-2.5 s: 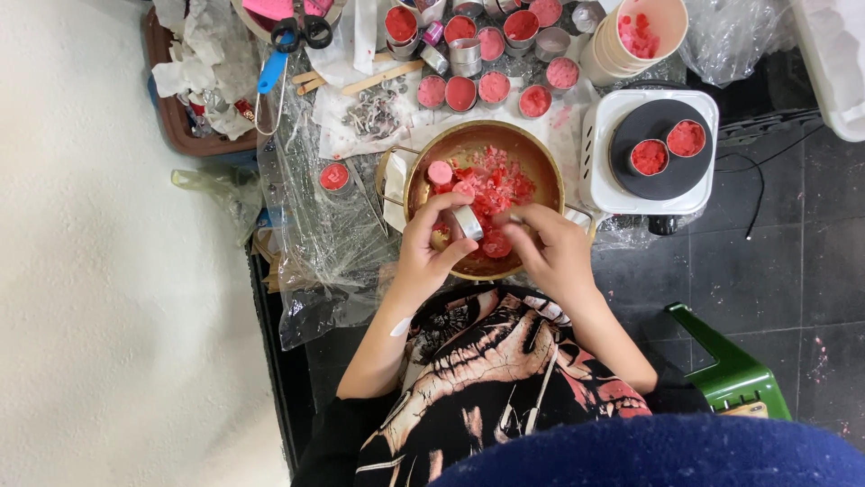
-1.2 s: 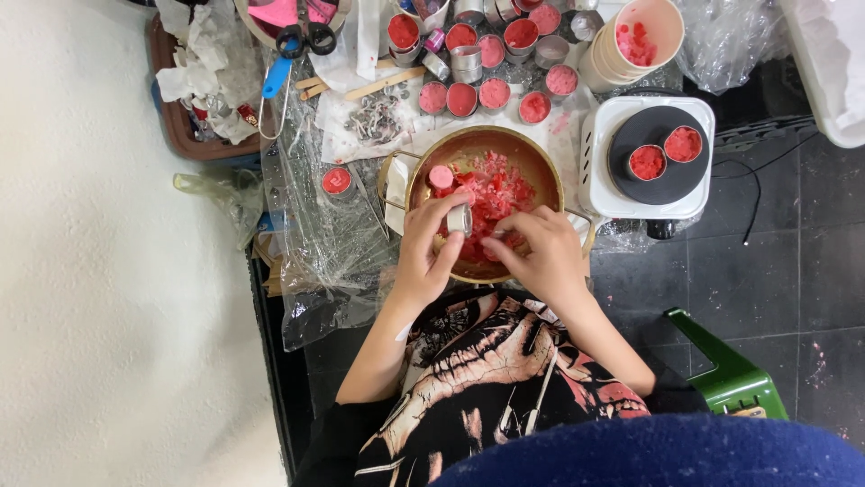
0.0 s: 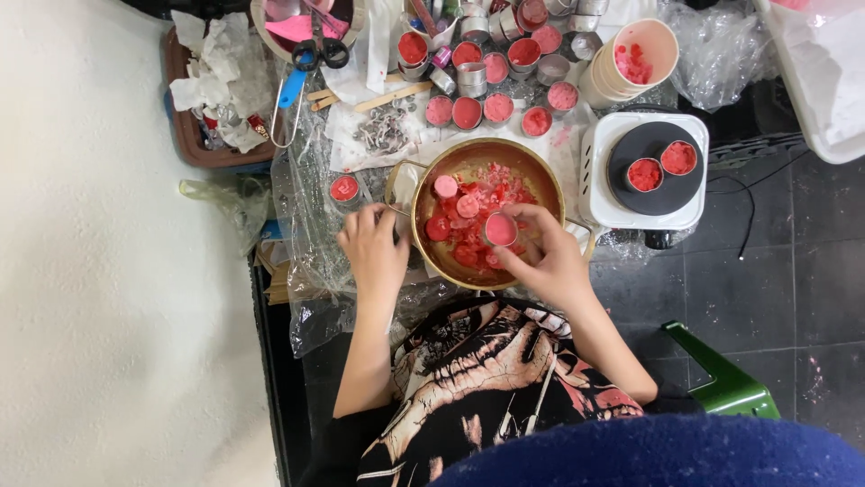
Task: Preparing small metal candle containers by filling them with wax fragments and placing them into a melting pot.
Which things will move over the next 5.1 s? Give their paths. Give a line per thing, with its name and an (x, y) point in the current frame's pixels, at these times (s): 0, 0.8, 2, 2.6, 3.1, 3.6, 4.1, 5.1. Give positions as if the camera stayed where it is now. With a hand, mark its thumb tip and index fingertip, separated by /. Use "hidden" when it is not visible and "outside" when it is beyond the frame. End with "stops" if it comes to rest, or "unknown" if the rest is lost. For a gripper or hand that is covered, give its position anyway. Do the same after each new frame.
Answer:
small metal tin with pink wax: (500, 229) (505, 244) (519, 280) (494, 248) (490, 243) (476, 245) (479, 243) (475, 253)
white paper tissue: hidden (380, 195) (460, 205) (476, 213) (503, 232) (464, 248) (464, 249) (472, 264)
left hand: (407, 229)/(394, 211) (367, 222)/(349, 202) (448, 237)/(474, 196) (456, 249)/(445, 208) (456, 249)/(466, 213) (461, 249)/(463, 224) (454, 246)/(453, 235) (451, 246)/(465, 228)
right hand: (500, 249)/(510, 209) (513, 254)/(530, 185) (542, 291)/(502, 214) (489, 267)/(494, 225) (480, 261)/(492, 224) (482, 268)/(488, 227) (481, 261)/(484, 223) (474, 270)/(480, 229)

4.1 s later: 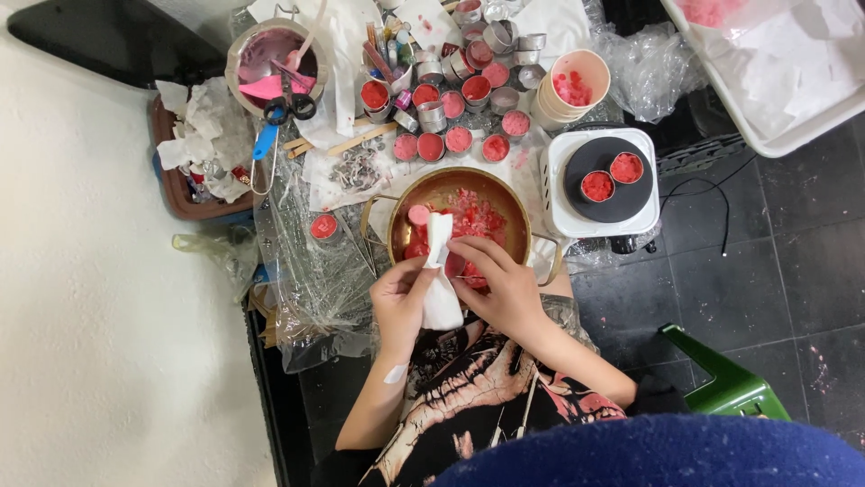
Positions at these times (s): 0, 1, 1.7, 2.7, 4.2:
small metal tin with pink wax: (453, 264) (450, 273) (324, 243) (320, 225) (320, 225)
white paper tissue: (439, 271) (448, 284) (457, 270) (433, 281) hidden
left hand: (431, 269)/(431, 259) (428, 270)/(441, 251) (340, 251)/(323, 234) (433, 280)/(430, 264) (379, 248)/(351, 221)
right hand: (454, 281)/(451, 244) (449, 290)/(448, 250) (469, 258)/(485, 235) (453, 271)/(452, 254) (491, 265)/(483, 236)

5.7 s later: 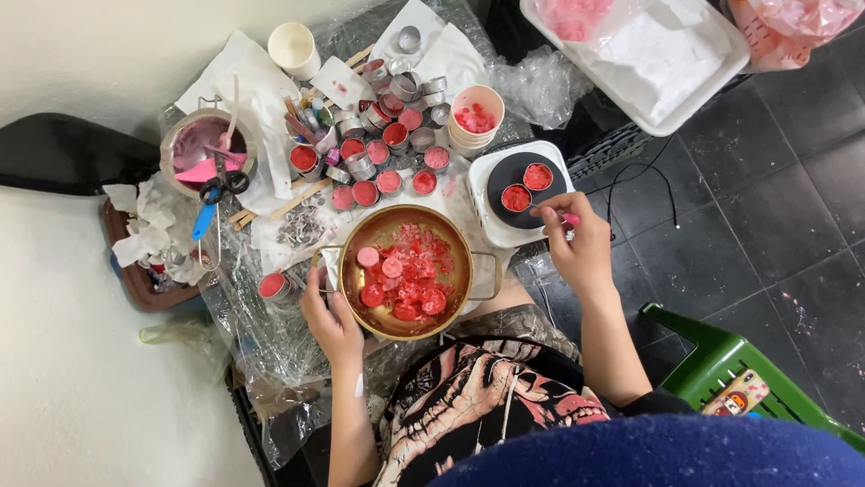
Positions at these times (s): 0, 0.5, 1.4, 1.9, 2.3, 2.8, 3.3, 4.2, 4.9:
pink-handled metal pick: (562, 216) (564, 213) (573, 215) (569, 216) (562, 218) (561, 219) (561, 220) (589, 203) (576, 203)
right hand: (546, 208)/(549, 207) (551, 204)/(553, 205) (560, 206)/(560, 207) (557, 206)/(555, 209) (550, 208)/(547, 208) (549, 208)/(548, 209) (550, 208)/(548, 208) (581, 192)/(577, 192) (565, 191)/(562, 192)

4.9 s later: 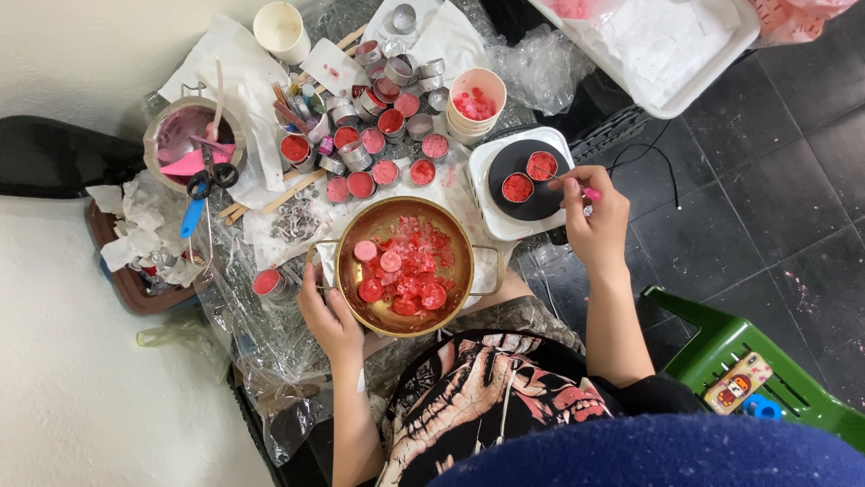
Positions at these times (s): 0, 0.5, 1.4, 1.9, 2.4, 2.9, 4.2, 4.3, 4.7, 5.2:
pink-handled metal pick: (581, 189) (592, 180) (593, 175) (596, 180) (590, 177) (591, 179) (583, 180) (583, 180) (587, 185) (591, 188)
right hand: (569, 177)/(566, 179) (583, 166)/(579, 169) (580, 160)/(582, 162) (582, 168)/(585, 170) (578, 165)/(578, 165) (578, 166)/(578, 167) (571, 168)/(570, 169) (571, 167)/(568, 171) (573, 172)/(570, 175) (577, 176)/(577, 180)

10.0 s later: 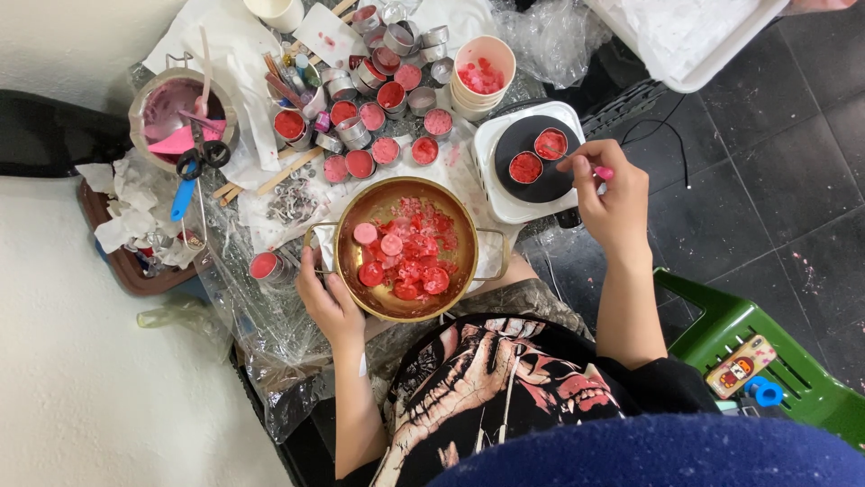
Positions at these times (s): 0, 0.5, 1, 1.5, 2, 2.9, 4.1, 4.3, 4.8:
pink-handled metal pick: (593, 169) (604, 168) (599, 163) (605, 169) (610, 161) (597, 162) stops
right hand: (578, 155)/(576, 157) (591, 155)/(588, 160) (586, 148)/(583, 150) (590, 153)/(588, 158) (599, 148)/(592, 154) (585, 147)/(580, 150) (595, 142)/(593, 148) (588, 146)/(585, 149) (591, 148)/(588, 152)

